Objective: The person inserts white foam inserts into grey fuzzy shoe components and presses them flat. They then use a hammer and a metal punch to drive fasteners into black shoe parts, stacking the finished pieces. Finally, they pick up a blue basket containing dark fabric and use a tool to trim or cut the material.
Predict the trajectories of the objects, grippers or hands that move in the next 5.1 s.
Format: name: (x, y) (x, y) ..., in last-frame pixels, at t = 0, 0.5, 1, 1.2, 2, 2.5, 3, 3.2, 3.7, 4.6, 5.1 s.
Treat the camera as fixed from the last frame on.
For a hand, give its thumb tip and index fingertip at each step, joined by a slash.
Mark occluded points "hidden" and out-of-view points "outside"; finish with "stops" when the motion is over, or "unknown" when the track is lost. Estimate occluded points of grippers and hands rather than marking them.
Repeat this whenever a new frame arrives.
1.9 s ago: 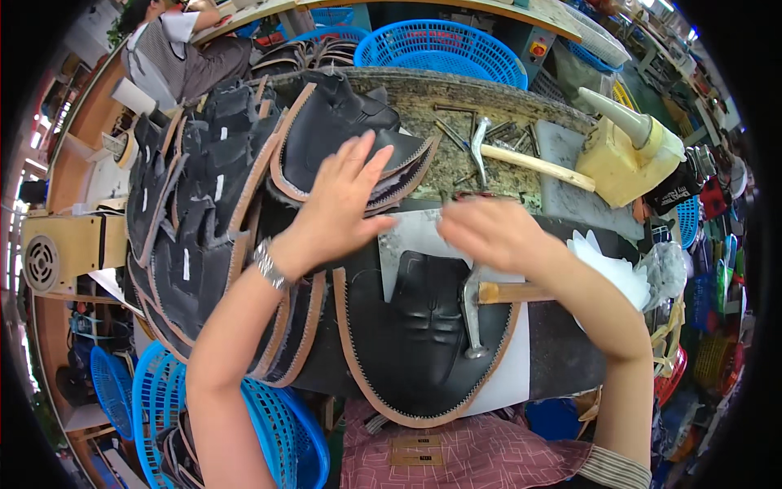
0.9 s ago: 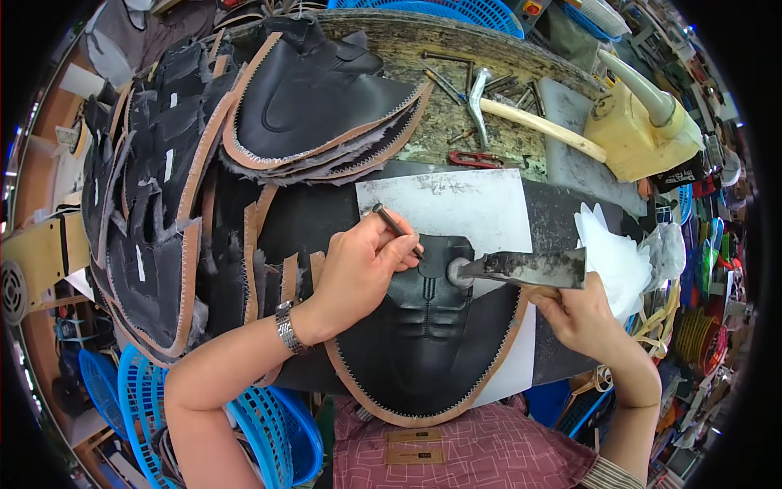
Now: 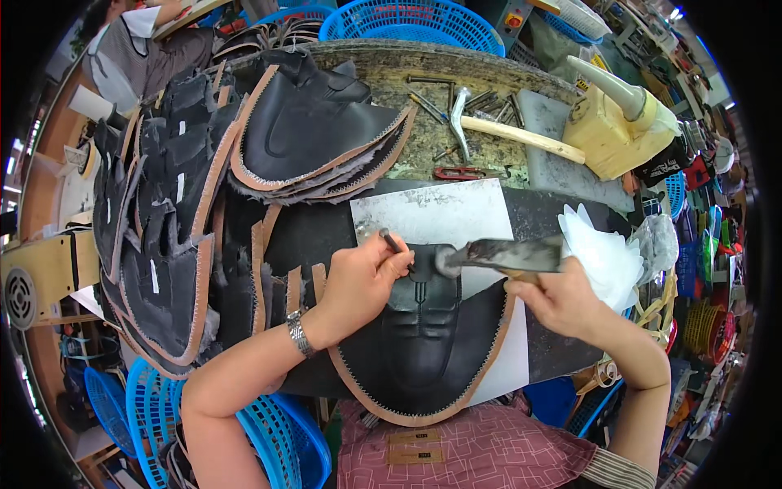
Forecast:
wooden-handled cobbler's hammer with dark head: (511, 260) (511, 281) (518, 274) (517, 273) (494, 242) (566, 167) (536, 288) (529, 295) (596, 289) (535, 302) (555, 303)
slim metal punch: (395, 246) (402, 238) (406, 236) (404, 242) (263, 164) (344, 229) (432, 299) (425, 248) (436, 258) (427, 238) (471, 271)
black shoe upper with tan trim: (420, 342) (420, 342) (420, 342) (420, 342) (424, 276) (496, 147) (513, 155) stops
black shoe upper with tan trim: (312, 126) (312, 126) (312, 126) (312, 126) (308, 121) (308, 126) (451, 351) stops
left hand: (405, 257)/(400, 257) (411, 237)/(410, 245) (416, 245)/(411, 248) (414, 246)/(410, 251) (260, 181)/(245, 182) (270, 176)/(250, 180) (450, 329)/(444, 326) (435, 251)/(435, 254) (447, 271)/(440, 264) (442, 245)/(439, 250) (464, 271)/(456, 270)
right hand: (513, 293)/(508, 273) (506, 307)/(504, 290) (516, 301)/(509, 289) (513, 299)/(507, 293) (508, 254)/(518, 232) (567, 182)/(569, 150) (533, 314)/(537, 295) (524, 322)/(526, 302) (548, 324)/(539, 303) (527, 324)/(521, 315) (540, 326)/(535, 315)

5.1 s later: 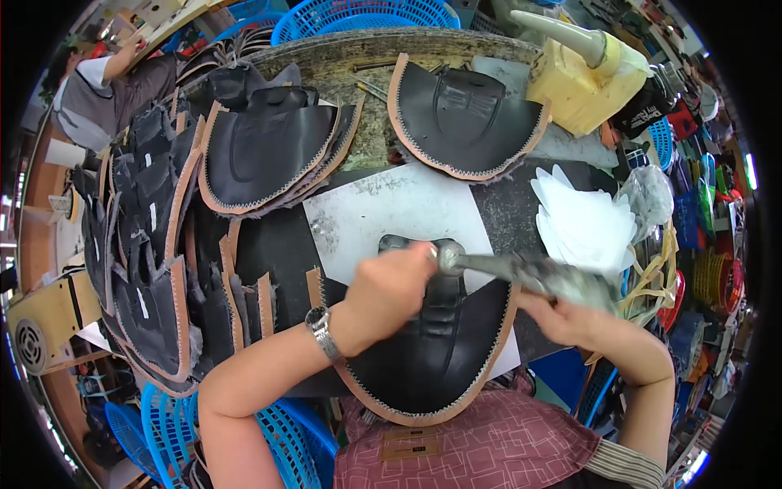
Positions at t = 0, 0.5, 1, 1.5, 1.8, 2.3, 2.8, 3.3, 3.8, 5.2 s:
wooden-handled cobbler's hammer with dark head: (532, 276) (594, 321) (490, 264) (535, 93) (511, 265) (565, 265) (511, 270) (512, 273) (512, 282) (530, 95)
slim metal punch: (434, 254) (425, 272) (404, 271) (381, 270) (366, 270) (384, 254) (393, 252) (394, 247) (393, 248) (425, 384)
black shoe upper with tan trim: (420, 342) (420, 342) (404, 317) (450, 96) (458, 100) (458, 100) (458, 100) (458, 100) (458, 100) hidden
black shoe upper with tan trim: (265, 153) (265, 153) (265, 153) (391, 320) (418, 349) (418, 349) (418, 349) (418, 349) (418, 349) (463, 117)
black shoe upper with tan trim: hidden hidden hidden (274, 152) (274, 152) (274, 152) (274, 152) (274, 152) (274, 152) (413, 354)
left hand: (425, 255)/(418, 255) (432, 272)/(424, 265) (240, 218)/(234, 218) (416, 416)/(420, 413) (395, 288)/(395, 292) (407, 262)/(398, 257) (402, 262)/(398, 258) (402, 243)/(401, 249) (405, 244)/(405, 252) (414, 391)/(406, 395)
right hand: (519, 303)/(514, 291) (531, 320)/(533, 312) (504, 262)/(508, 244) (527, 112)/(532, 96) (510, 289)/(508, 263) (538, 310)/(527, 298) (515, 298)/(513, 286) (504, 299)/(498, 290) (507, 306)/(499, 291) (525, 121)/(538, 106)

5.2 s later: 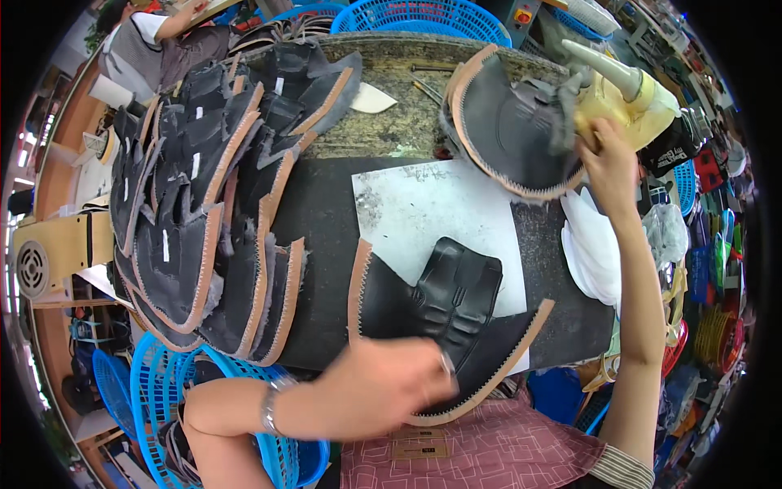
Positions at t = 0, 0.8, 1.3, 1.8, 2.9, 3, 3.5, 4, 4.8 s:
wooden-handled cobbler's hammer with dark head: (577, 120) (645, 365) (605, 310) (550, 301) (482, 330) (473, 345) (579, 113) (481, 287) (477, 238)
slim metal punch: (446, 364) (468, 274) (447, 256) (459, 249) (423, 201) (415, 146) (396, 147) hidden hidden
black shoe upper with tan trim: (442, 330) (447, 340) (447, 340) (447, 340) (447, 340) (447, 340) (525, 105) (524, 113) (524, 113)
white rectangular cutting board: (437, 232) (437, 232) (437, 232) (437, 232) (437, 232) (437, 232) (437, 232) (425, 289) (404, 295)
left hand: (435, 369)/(425, 373) (459, 271)/(454, 264) (459, 267)/(451, 262) (466, 255)/(462, 258) (429, 189)/(435, 202) (412, 156)/(413, 169) (385, 163)/(376, 147) (366, 271)/(328, 240) (322, 286)/(316, 256)
right hand: (569, 143)/(582, 132) (559, 337)/(561, 315) (540, 320)/(538, 315) (544, 325)/(538, 317) (493, 348)/(504, 331) (486, 354)/(496, 336) (586, 136)/(598, 127) (489, 305)/(486, 290) (455, 264)/(447, 260)

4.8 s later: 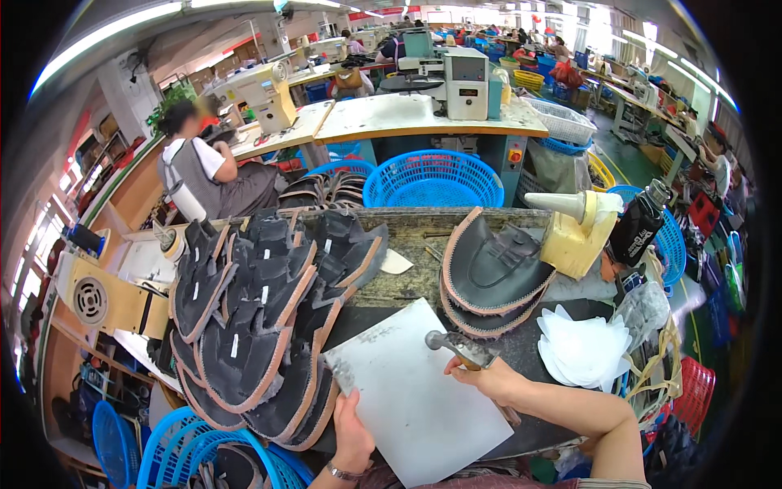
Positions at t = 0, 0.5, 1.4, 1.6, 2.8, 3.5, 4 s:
wooden-handled cobbler's hammer with dark head: (468, 357) (561, 260) (628, 305) stops
black shoe upper with tan trim: (494, 267) (494, 267) (494, 267) (506, 258) (497, 275) (521, 273) (518, 258)
white rectangular cutting board: (415, 394) (367, 223) (397, 233) stops
yellow glue container with nozzle: (578, 238) (578, 238) (578, 238) (578, 238) (573, 233) (602, 226) (601, 225)
left hand: (357, 392)/(353, 373) (312, 188)/(320, 206) (416, 260)/(411, 271) (467, 269)/(467, 276) (495, 246)/(506, 228) (525, 221)/(538, 206) unknown
right hand: (452, 374)/(447, 373) (538, 279)/(535, 282) (558, 284)/(555, 293) (530, 273)/(531, 271) (575, 265)/(601, 253) (616, 274)/(632, 254) outside

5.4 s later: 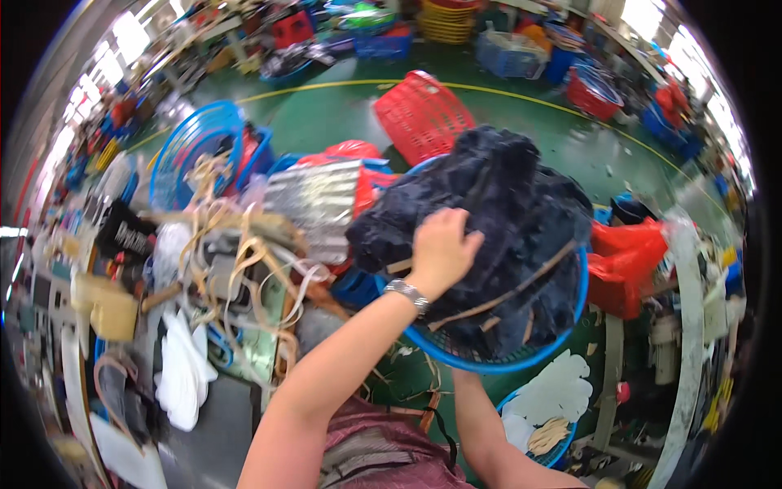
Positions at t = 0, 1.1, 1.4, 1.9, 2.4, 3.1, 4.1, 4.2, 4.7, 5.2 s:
black shoe upper with tan trim: (125, 397) (125, 397) (113, 375) (120, 362) (121, 381) (121, 381) hidden hidden hidden hidden
blue basket of dark furry fabric: (489, 254) (456, 283) stops
thin blue-tipped pen tool: hidden hidden hidden (135, 407) (199, 395) (498, 272) (557, 267) (526, 307) (510, 346) (543, 319)
left hand: (477, 236)/(466, 216) (163, 440)/(162, 438) (144, 424)/(144, 422) (141, 422)/(141, 420) (131, 432)/(137, 433) (467, 317)/(449, 281) (471, 373)/(465, 362) (463, 379)/(459, 371) (452, 369)/(447, 365) (451, 373)/(450, 363)
right hand: (476, 321)/(468, 313) (198, 463)/(185, 460) (155, 402)/(154, 398) (156, 401)/(155, 399) (153, 451)/(131, 436) (492, 276)/(493, 272) (586, 239)/(571, 246) (535, 303)/(531, 306) (501, 350)/(501, 340) (530, 317)/(529, 311)

